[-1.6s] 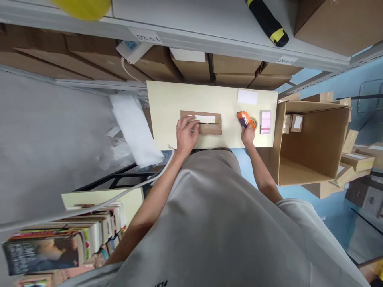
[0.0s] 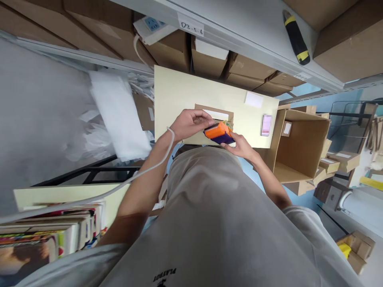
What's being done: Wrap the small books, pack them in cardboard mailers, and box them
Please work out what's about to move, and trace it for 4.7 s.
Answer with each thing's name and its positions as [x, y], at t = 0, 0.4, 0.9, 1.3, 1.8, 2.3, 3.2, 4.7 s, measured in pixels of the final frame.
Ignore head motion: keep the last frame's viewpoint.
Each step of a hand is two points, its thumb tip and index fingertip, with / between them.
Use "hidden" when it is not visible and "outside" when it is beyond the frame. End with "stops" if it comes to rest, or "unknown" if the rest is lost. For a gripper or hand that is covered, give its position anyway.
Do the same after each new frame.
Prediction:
orange and blue tape dispenser: [219, 132] [215, 129] [225, 121] [221, 120] [221, 121] [234, 124] [247, 123] [246, 124]
left hand: [216, 123]/[210, 121] [209, 120]/[205, 121] [189, 110]/[188, 111] [188, 112]/[187, 114] [196, 114]/[190, 113] [198, 118]/[195, 117] [197, 117]/[195, 117] [195, 120]/[198, 111]
right hand: [219, 144]/[224, 142] [214, 135]/[222, 140] [221, 128]/[234, 130] [216, 127]/[227, 126] [217, 127]/[225, 127] [226, 130]/[236, 131] [239, 125]/[242, 126] [235, 125]/[232, 124]

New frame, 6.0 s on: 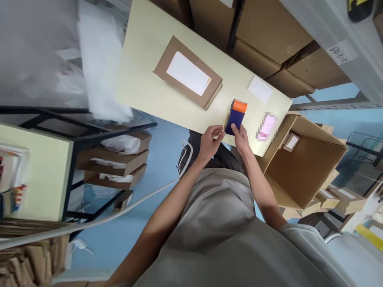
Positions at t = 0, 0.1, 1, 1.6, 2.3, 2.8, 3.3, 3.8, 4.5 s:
small cardboard mailer with white label: [189, 73] [189, 73] [189, 73] [189, 73] [189, 73] [189, 73] [180, 65] [195, 71] [199, 80]
orange and blue tape dispenser: [236, 117] [232, 119] [219, 142] [225, 150] [233, 122] [232, 119] [228, 124] [218, 131] [248, 111]
left hand: [225, 132]/[223, 128] [225, 133]/[222, 131] [211, 137]/[210, 134] [203, 140]/[203, 141] [189, 104]/[190, 105] [189, 99]/[192, 99] [202, 98]/[193, 90] [207, 99]/[199, 87] [201, 100]/[187, 88]
right hand: [233, 122]/[229, 118] [230, 125]/[223, 122] [222, 151]/[223, 148] [225, 157]/[233, 155] [226, 130]/[232, 131] [226, 127]/[231, 128] [221, 130]/[225, 131] [213, 135]/[217, 137] [243, 118]/[245, 118]

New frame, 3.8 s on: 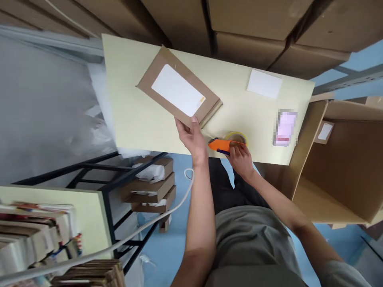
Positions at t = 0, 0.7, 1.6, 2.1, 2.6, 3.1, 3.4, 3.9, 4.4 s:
small cardboard mailer with white label: [179, 89] [189, 97] [188, 97] [187, 97] [189, 96] [166, 99] [167, 99] [178, 105] [179, 107]
orange and blue tape dispenser: [228, 145] [258, 113] [209, 125] [234, 136] [239, 99] [211, 126] [210, 133] [235, 112] [238, 104]
left hand: [203, 117]/[191, 105] [197, 119]/[179, 110] unknown
right hand: [224, 152]/[228, 152] [254, 124]/[256, 121] [219, 129]/[214, 127] [239, 141]/[235, 134] [243, 105]/[239, 97] [216, 130]/[210, 128] [215, 138]/[209, 136] [234, 122]/[239, 114] [229, 113]/[232, 112]

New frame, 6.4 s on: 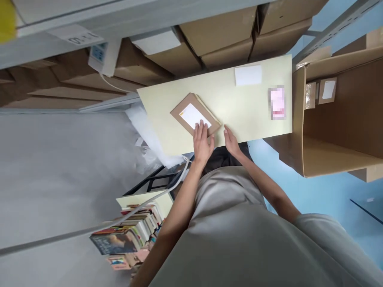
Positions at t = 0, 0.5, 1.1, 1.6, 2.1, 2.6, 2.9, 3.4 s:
small cardboard mailer with white label: [195, 116] [200, 119] [219, 115] [223, 120] [222, 100] [220, 103] [218, 113] [220, 118]
left hand: [214, 135]/[209, 123] [201, 117]/[197, 109] [199, 116]/[201, 122] [209, 120]/[209, 128] [206, 123]/[206, 112] [210, 123]/[207, 116] [199, 119]/[200, 116] [208, 133]/[206, 125]
right hand: [224, 128]/[222, 125] [224, 116]/[218, 122] [245, 116]/[240, 111] [238, 112]/[242, 114] [242, 113]/[241, 110] [243, 113]/[241, 111] [242, 109]/[242, 115] [241, 124]/[240, 117]

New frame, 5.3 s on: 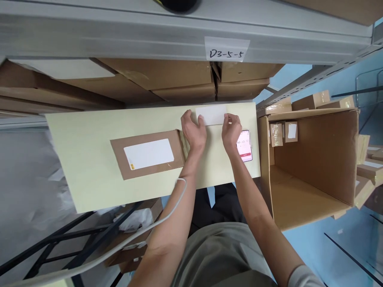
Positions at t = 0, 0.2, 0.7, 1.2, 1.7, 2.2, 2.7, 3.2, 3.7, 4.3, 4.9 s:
white label sheet with yellow mark: [212, 115] [210, 115] [216, 113] [212, 113] [186, 119] [187, 120] [159, 164] [96, 242] hidden hidden hidden
left hand: [200, 116]/[193, 111] [202, 119]/[198, 116] [201, 113]/[202, 114] [199, 107]/[198, 112] [172, 113]/[171, 116] [169, 114]/[170, 118] [103, 182]/[114, 190] [40, 227]/[67, 209] unknown
right hand: [226, 113]/[222, 115] [224, 114]/[223, 118] [224, 113]/[226, 109] [204, 122]/[202, 121] [197, 108]/[199, 116] [198, 108]/[202, 114] [189, 125]/[193, 147] outside/[166, 241] unknown

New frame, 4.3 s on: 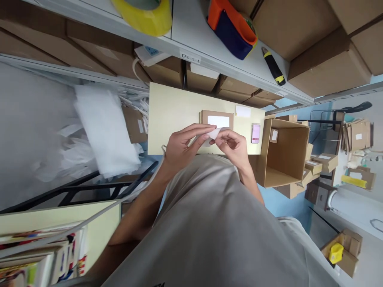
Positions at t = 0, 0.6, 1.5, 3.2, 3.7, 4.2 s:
white label sheet with yellow mark: [213, 134] [193, 133] [169, 136] [169, 123] [226, 141] [225, 134]
left hand: [211, 135]/[215, 132] [188, 134]/[197, 130] [159, 130]/[162, 134] [164, 143]/[167, 142] [214, 152]/[218, 154] [213, 139]/[212, 137]
right hand: [212, 139]/[213, 141] [189, 138]/[195, 140] [172, 145]/[175, 147] [180, 110]/[181, 122] [227, 133]/[227, 129] [236, 132]/[235, 133]

